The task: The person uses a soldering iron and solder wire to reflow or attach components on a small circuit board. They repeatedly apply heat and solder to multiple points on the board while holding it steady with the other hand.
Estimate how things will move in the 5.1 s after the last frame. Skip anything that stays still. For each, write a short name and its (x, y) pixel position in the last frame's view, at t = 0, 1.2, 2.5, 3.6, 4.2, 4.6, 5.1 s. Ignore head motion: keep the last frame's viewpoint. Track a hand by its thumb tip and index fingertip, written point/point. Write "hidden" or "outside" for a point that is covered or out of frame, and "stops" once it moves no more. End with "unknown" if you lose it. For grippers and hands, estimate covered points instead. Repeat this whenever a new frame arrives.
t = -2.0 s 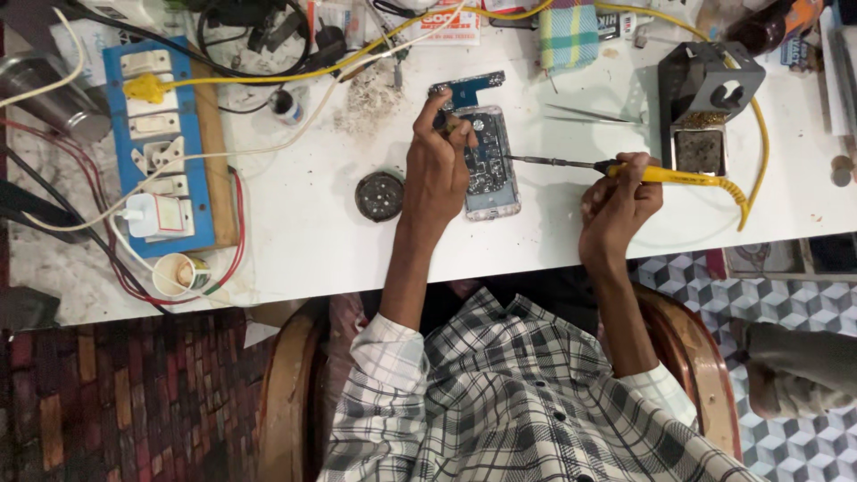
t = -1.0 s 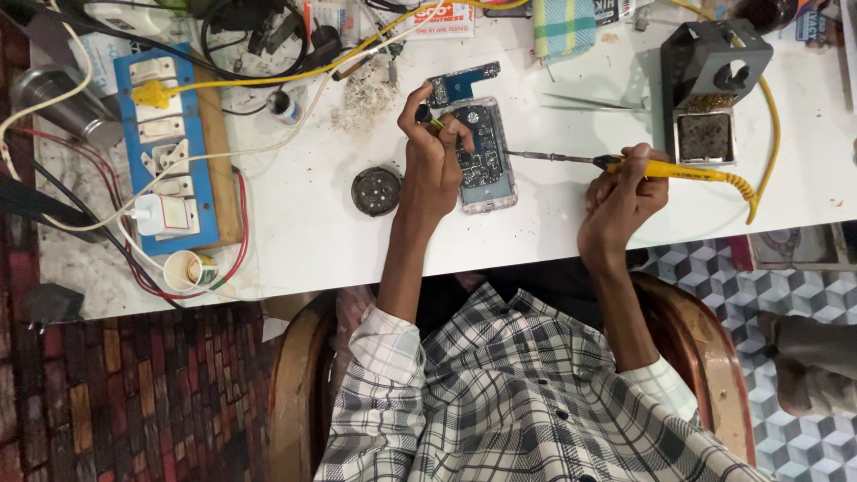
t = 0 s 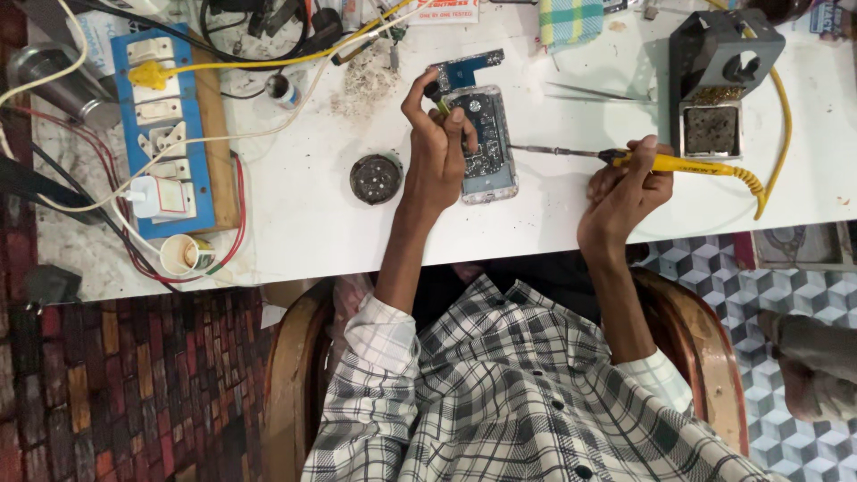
small black and green solder wire spool: (439, 103) (465, 86) (411, 118) hidden (462, 88) (451, 69) (443, 72)
left hand: (456, 111)/(436, 72) (484, 100)/(463, 57) (434, 120)/(406, 92) unknown
right hand: (653, 143)/(627, 155) (654, 143)/(626, 148) (675, 147)/(647, 143) (665, 136)/(635, 141) (662, 144)/(632, 145) (639, 139)/(619, 147) (635, 133)/(614, 147)

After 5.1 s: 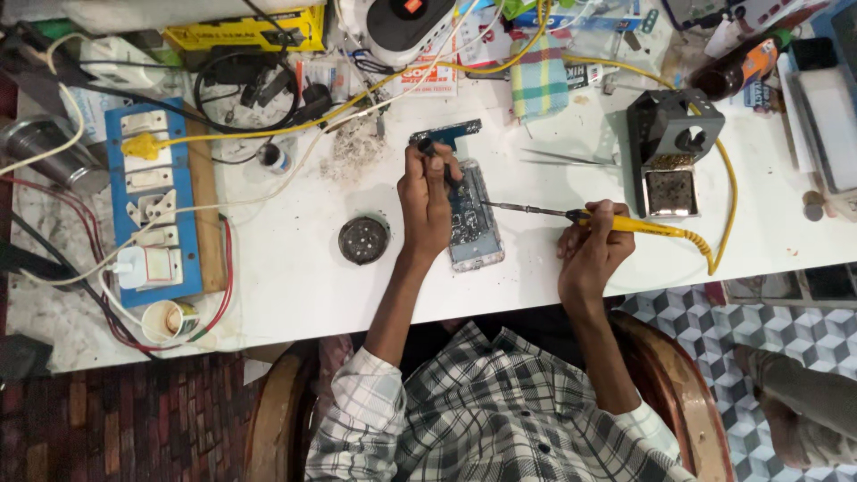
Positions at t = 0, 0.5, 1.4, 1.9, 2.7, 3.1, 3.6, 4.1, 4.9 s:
small black and green solder wire spool: (431, 150) (425, 151) (446, 157) (446, 160) (444, 164) stops
left hand: (435, 157)/(445, 157) (435, 158)/(443, 155) (453, 163)/(462, 159) (456, 167)/(440, 130) (463, 173)/(437, 135) (463, 176)/(438, 136) (457, 179)/(437, 137) stops
right hand: (609, 204)/(590, 215) (626, 209)/(603, 216) (628, 210)/(605, 219) (609, 201)/(596, 212) (593, 202)/(581, 213) (596, 201)/(586, 217) (597, 205)/(586, 223) (591, 203)/(580, 221) (601, 193)/(588, 207)

